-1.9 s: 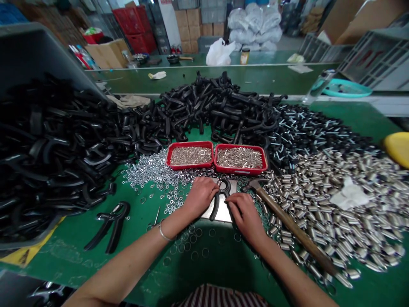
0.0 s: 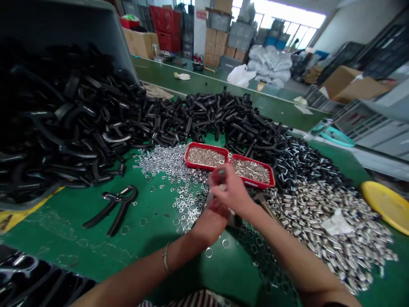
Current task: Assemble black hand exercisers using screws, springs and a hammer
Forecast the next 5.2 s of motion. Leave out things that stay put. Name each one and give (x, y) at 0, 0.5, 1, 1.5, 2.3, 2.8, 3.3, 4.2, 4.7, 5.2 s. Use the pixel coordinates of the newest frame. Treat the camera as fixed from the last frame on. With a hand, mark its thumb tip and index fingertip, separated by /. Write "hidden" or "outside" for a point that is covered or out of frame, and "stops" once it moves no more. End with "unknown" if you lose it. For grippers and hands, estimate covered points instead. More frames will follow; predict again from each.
red-handled screwdriver: (222, 174) (248, 183) (247, 187) (239, 175) (249, 186) (240, 185) (239, 177) (240, 184) (258, 174) (247, 214)
wooden-handled hammer: (267, 210) (267, 210) (267, 210) (267, 210) (267, 210) (267, 210) (267, 210) (267, 210) (279, 220) (289, 229)
right hand: (208, 183)/(209, 179) (246, 183)/(244, 185) (242, 188)/(242, 188) (242, 175)/(239, 179) (245, 188)/(245, 188) (236, 190)/(237, 189) (240, 183)/(240, 184) (237, 188)/(238, 188) (253, 188)/(251, 189) (272, 216)/(269, 215)

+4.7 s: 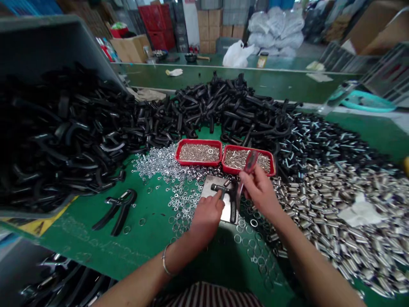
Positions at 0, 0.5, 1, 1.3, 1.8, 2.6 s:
red-handled screwdriver: (249, 165) (244, 209) stops
wooden-handled hammer: (279, 219) (286, 224) (285, 222) (286, 224) (286, 221) (259, 205)
left hand: (220, 205)/(220, 205) (226, 189)/(224, 190) (223, 191)/(224, 190) (224, 189)/(224, 189) (225, 193)/(224, 193) (226, 200)/(219, 188)
right hand: (240, 182)/(240, 183) (269, 210)/(267, 209) (278, 217)/(279, 214) (277, 217)/(278, 213) (275, 213)/(280, 215) (253, 209)/(255, 211)

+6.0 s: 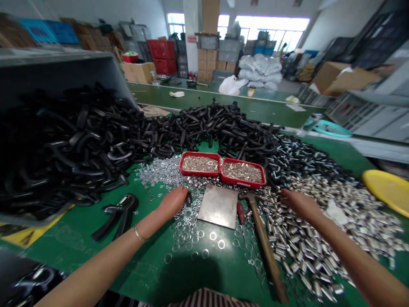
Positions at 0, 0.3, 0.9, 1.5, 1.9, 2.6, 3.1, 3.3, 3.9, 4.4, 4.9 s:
short black exerciser handle: (187, 199) (188, 189) (212, 201) (216, 208) (203, 188) (215, 199) (216, 201) (225, 210) (212, 203) (223, 206) (222, 198)
silver coil spring: hidden (280, 187) (241, 194) (231, 204) (234, 198) (223, 191) (226, 192) (224, 190) (215, 183) (219, 190) (219, 181)
left hand: (182, 197)/(186, 197) (190, 192)/(192, 186) (223, 196)/(222, 193) (228, 204)/(227, 202) (205, 196)/(209, 181) (221, 195)/(216, 186) (223, 198)/(219, 190) (229, 212)/(228, 201) (218, 187)/(218, 191) (227, 192)/(227, 194) (227, 185)/(226, 188)

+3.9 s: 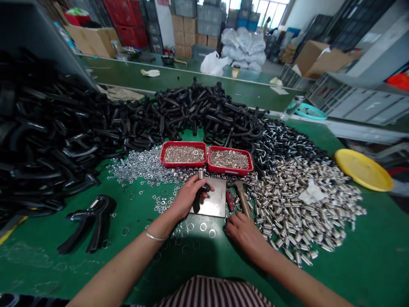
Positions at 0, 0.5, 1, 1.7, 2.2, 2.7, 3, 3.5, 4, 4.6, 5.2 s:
short black exerciser handle: (199, 196) (211, 198) (209, 190) (212, 191) (212, 196) (214, 194) (211, 191) (211, 195) (208, 197) (209, 198) (206, 194)
silver coil spring: (201, 175) (206, 182) (205, 172) (206, 171) (208, 172) (211, 175) (210, 182) (209, 182) (206, 187) (208, 187) (219, 189)
screw with black knob: hidden hidden hidden (266, 167) (231, 188) (224, 188) (220, 190) (216, 193) (214, 197) (217, 200) hidden
left hand: (205, 179)/(205, 183) (214, 183)/(215, 185) (214, 176)/(214, 179) (214, 171)/(212, 176) (216, 173)/(217, 179) (218, 178)/(216, 182) (215, 181)/(213, 185) (214, 183)/(214, 184) (212, 185)/(212, 189) (213, 187)/(213, 192) (222, 160)/(223, 161)
right hand: (228, 232)/(229, 235) (219, 188)/(216, 191) (215, 190)/(212, 184) (265, 166)/(267, 164) (240, 194)/(238, 188) (225, 192)/(224, 192) (222, 184)/(218, 203) (218, 190)/(214, 205) (219, 195)/(217, 210) (216, 206)/(220, 209) (240, 203)/(238, 209)

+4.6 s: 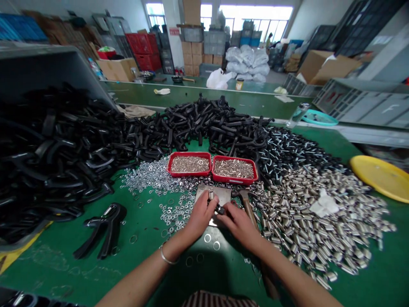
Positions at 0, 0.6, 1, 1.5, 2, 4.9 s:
wooden-handled hammer: (256, 234) (256, 234) (260, 239) (284, 233) (269, 226) (273, 234)
silver coil spring: (211, 196) (223, 199) (223, 199) (223, 199) (222, 198) hidden
left hand: (216, 196)/(216, 201) (226, 169)/(227, 170) (226, 167)/(228, 168) (224, 178)/(225, 178) (216, 194)/(214, 197) unknown
right hand: (219, 215)/(223, 219) (244, 213)/(242, 219) (248, 212)/(249, 207) (253, 202)/(252, 207) (254, 204)/(251, 205) unknown

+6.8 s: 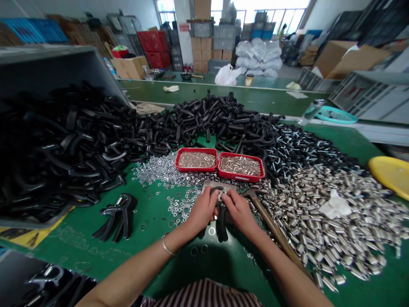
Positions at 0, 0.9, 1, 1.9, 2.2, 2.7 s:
short black exerciser handle: (222, 222) (220, 213) stops
left hand: (218, 191)/(219, 194) (221, 178)/(218, 182) (225, 165)/(225, 168) (222, 161)/(226, 159) (212, 177)/(214, 175) (203, 196)/(208, 194)
right hand: (224, 196)/(227, 204) (238, 170)/(238, 171) (235, 164)/(236, 165) (240, 163)/(237, 163) (226, 184)/(227, 188) (223, 184)/(226, 188)

